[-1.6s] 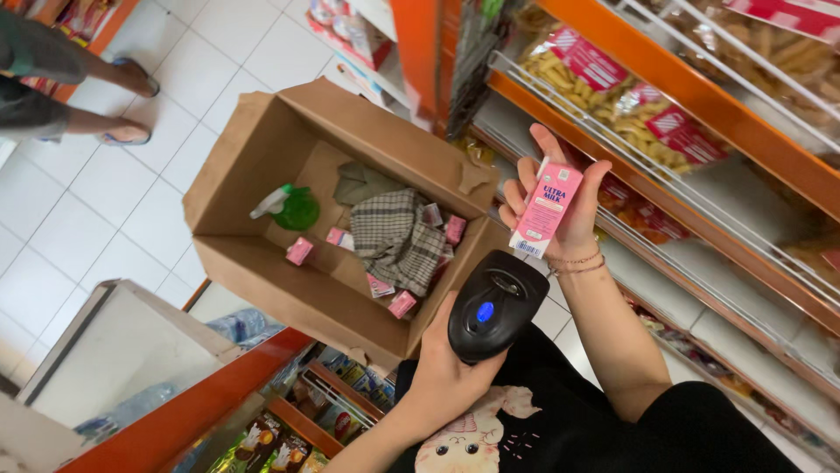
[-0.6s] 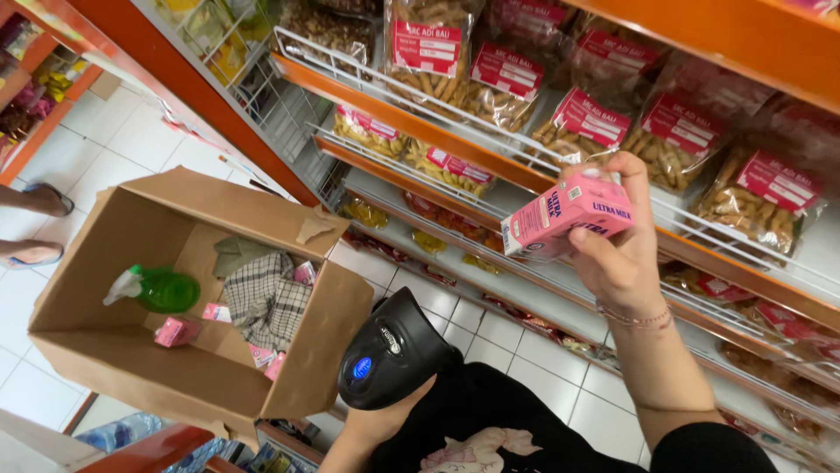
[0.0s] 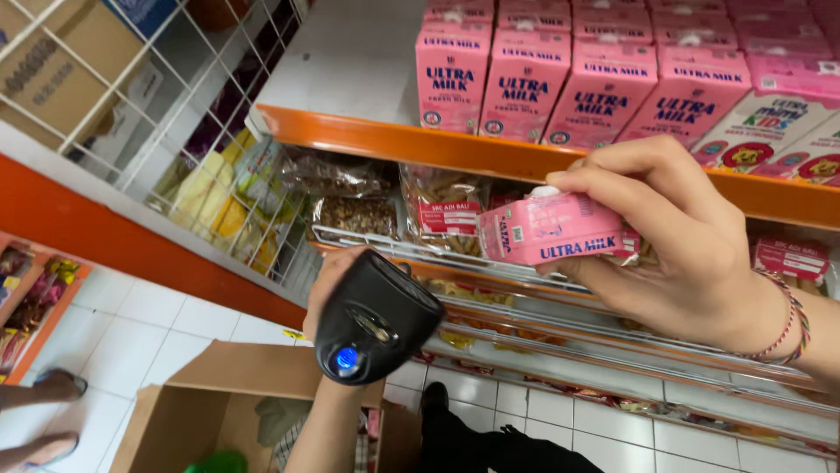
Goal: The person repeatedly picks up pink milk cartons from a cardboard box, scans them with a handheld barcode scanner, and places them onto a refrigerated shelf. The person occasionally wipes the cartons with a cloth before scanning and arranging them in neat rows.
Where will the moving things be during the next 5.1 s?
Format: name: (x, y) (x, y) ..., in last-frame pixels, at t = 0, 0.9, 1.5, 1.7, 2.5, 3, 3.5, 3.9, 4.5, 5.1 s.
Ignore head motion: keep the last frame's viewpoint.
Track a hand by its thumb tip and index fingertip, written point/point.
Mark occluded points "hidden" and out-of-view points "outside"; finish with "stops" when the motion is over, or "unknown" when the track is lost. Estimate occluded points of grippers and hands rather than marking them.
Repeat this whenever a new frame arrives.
black handheld barcode scanner: (374, 318) (430, 170) (428, 160) (429, 159) (437, 146) (437, 149) (414, 217) (418, 392) outside outside
pink Ultra Milk carton: (551, 230) (454, 32) (461, 32) (458, 31) (458, 19) (455, 35) (427, 71) (427, 71) hidden hidden
left hand: (393, 298)/(359, 262) (447, 204)/(449, 132) (447, 199)/(454, 125) (445, 198)/(453, 123) (430, 173)/(462, 107) (437, 186)/(459, 107) (430, 233)/(425, 173) (428, 407)/(409, 349) outside outside
right hand: (575, 241)/(569, 172) (460, 62)/outside (464, 57)/outside (461, 55)/outside (457, 56)/outside (461, 61)/outside (532, 166)/(545, 124) (505, 352)/(500, 328) (421, 456)/(406, 446) outside

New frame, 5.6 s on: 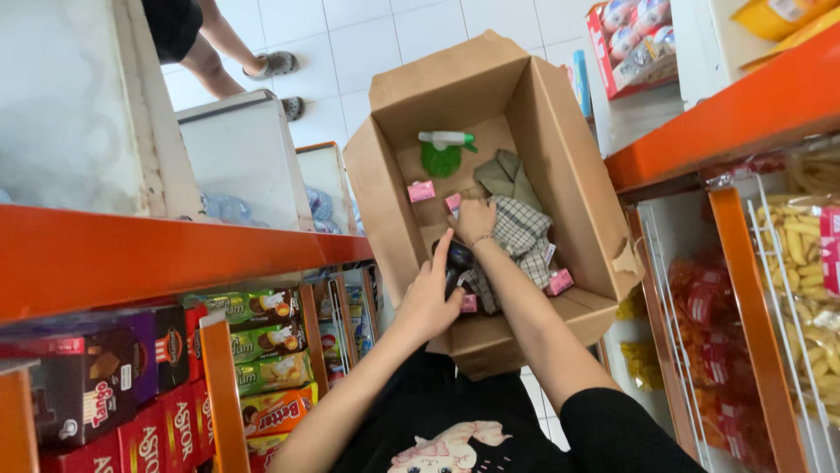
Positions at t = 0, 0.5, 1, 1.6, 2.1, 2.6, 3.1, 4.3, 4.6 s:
black handheld barcode scanner: (454, 260) (457, 227) (467, 214) (477, 201) stops
pink Ultra Milk carton: (455, 205) (535, 190) (578, 267) (560, 291) (557, 298) (667, 365) outside outside outside
olive green cloth: (504, 177) (504, 177) (504, 177) (505, 174) (588, 283) outside outside outside outside
left hand: (459, 296)/(444, 229) (466, 254)/(478, 222) (488, 199)/(488, 188) (527, 203)/(528, 199) (553, 286)/(555, 267) (640, 465)/(688, 460) outside outside outside
right hand: (448, 219)/(462, 211) (536, 186)/(531, 176) (583, 266)/(570, 254) (565, 288)/(556, 275) (599, 272)/(574, 251) (703, 400)/(664, 344) outside outside outside

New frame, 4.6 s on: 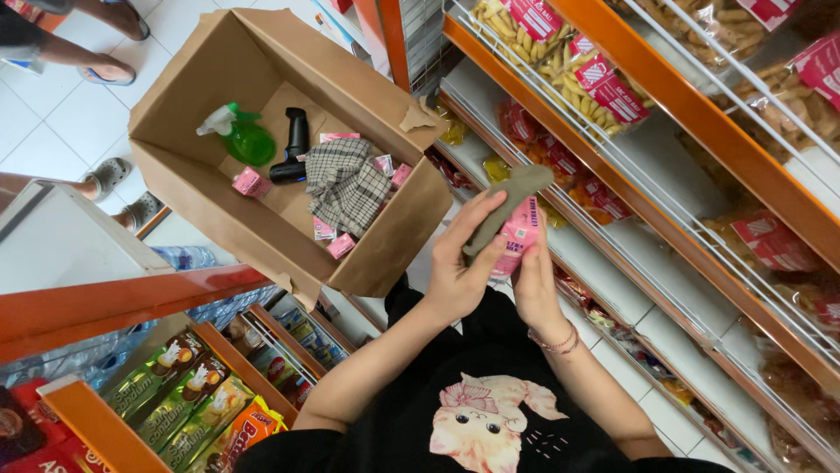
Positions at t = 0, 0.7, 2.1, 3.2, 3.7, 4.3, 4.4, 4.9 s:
pink Ultra Milk carton: (516, 236) (468, 191) (417, 167) (490, 174) (470, 162) (393, 206) (392, 210) (371, 153)
olive green cloth: (505, 204) (379, 211) (305, 226) stops
grey plaid cloth: (346, 184) (346, 184) (395, 206) (452, 238) (441, 226) (362, 216) (359, 214) (361, 235)
left hand: (496, 236)/(498, 196) (358, 219)/(361, 191) (409, 251)/(400, 194) (467, 283)/(474, 240) (452, 252)/(434, 197) (383, 227)/(346, 170) (379, 223)/(341, 170) (343, 257)/(339, 209)
right hand: (518, 253)/(520, 203) (467, 184)/(459, 156) (426, 177)/(416, 142) (527, 147)/(487, 118) (481, 170)/(457, 143) (409, 189)/(399, 180) (401, 203)/(389, 175) (386, 136)/(374, 95)

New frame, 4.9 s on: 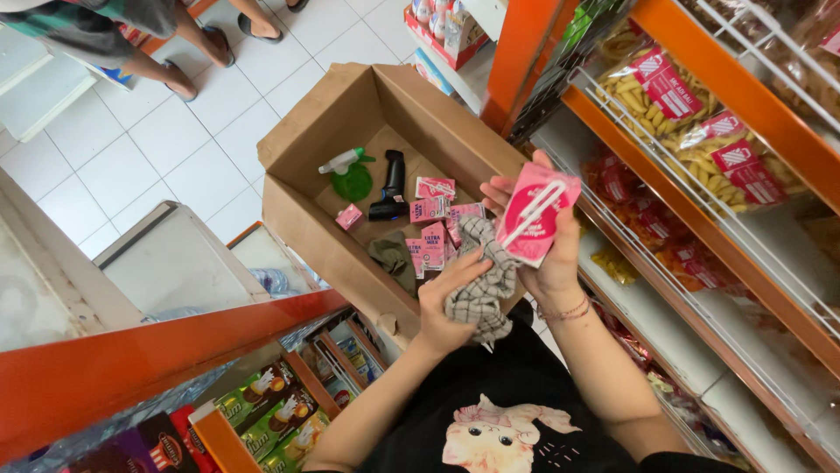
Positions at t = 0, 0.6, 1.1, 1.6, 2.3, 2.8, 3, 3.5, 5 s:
black handheld barcode scanner: (392, 187) (388, 150) (386, 169) (417, 176) (551, 306) (574, 290) (550, 265) (815, 116) outside
pink Ultra Milk carton: (535, 214) (493, 216) (492, 222) (514, 213) (651, 248) (716, 253) (761, 234) outside outside
grey plaid cloth: (482, 280) (439, 244) stops
left hand: (479, 305)/(485, 259) (397, 177)/(397, 170) (404, 197)/(403, 196) (396, 188)/(400, 167) (517, 337)/(509, 306) (544, 332)/(548, 293) (542, 302)/(550, 270) (722, 167)/(742, 95) outside
right hand: (570, 205)/(535, 157) (508, 214)/(505, 189) (500, 218)/(504, 197) (519, 214)/(524, 193) (648, 244)/(701, 236) (735, 271)/(780, 236) (738, 258)/outside outside unknown

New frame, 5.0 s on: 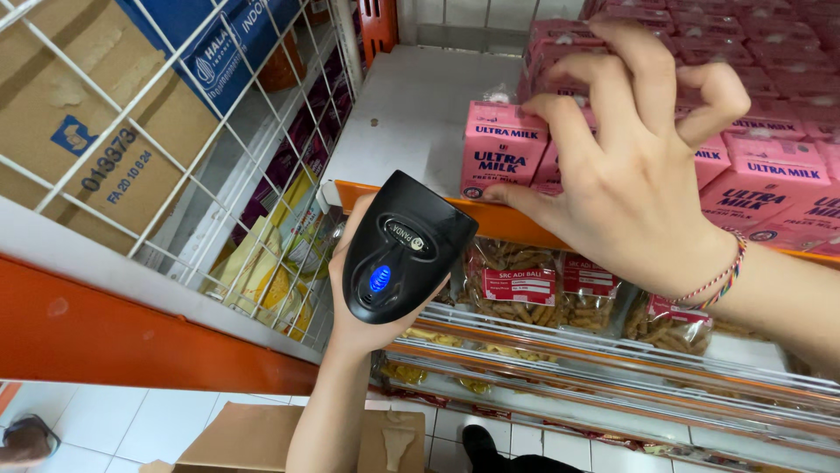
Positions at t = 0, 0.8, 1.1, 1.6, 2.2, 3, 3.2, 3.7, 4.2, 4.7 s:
black handheld barcode scanner: (404, 250) (387, 381) outside outside outside outside outside outside (558, 449) (458, 294)
pink Ultra Milk carton: outside outside outside outside outside outside (427, 460) (491, 400) (546, 331) (477, 209)
left hand: (449, 269)/(416, 211) (404, 414)/(385, 348) outside outside outside outside outside outside (572, 443)/(550, 372) (493, 313)/(476, 242)
right hand: (512, 192)/(547, 118) (536, 202)/(569, 137) (353, 444)/(337, 370) outside outside outside/(387, 453) (440, 471)/(414, 417) (506, 419)/(489, 372) (531, 338)/(554, 291) (483, 226)/(508, 160)

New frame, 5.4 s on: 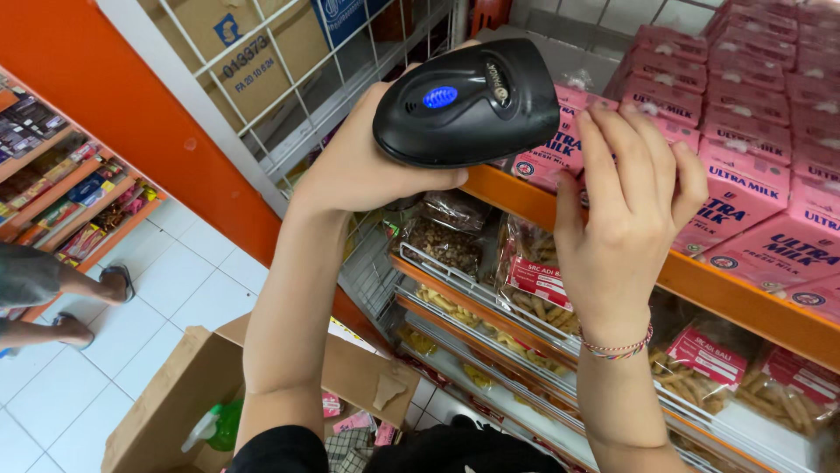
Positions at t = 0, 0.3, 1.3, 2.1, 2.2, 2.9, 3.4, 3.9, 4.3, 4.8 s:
black handheld barcode scanner: (466, 105) (466, 90) (420, 205) outside outside outside outside (333, 471) (385, 465) (363, 411)
pink Ultra Milk carton: (499, 160) (486, 152) (516, 109) hidden hidden hidden hidden hidden hidden hidden
pink Ultra Milk carton: (329, 405) (329, 405) (329, 405) (329, 405) (306, 423) (323, 424) (368, 377) (438, 372) (474, 361) (454, 332)
left hand: (461, 180)/(472, 104) (451, 167)/(461, 130) (440, 277)/(435, 136) outside outside outside outside outside/(322, 463) outside/(377, 454) (377, 430)/(373, 369)
right hand: (571, 174)/(585, 124) (570, 173)/(580, 121) (543, 204)/(569, 182) (254, 434)/(242, 425) (257, 438)/(246, 430) (285, 447)/(276, 422) (291, 376)/(271, 376) (389, 355)/(378, 338) (449, 346)/(438, 322) (410, 355)/(436, 297)

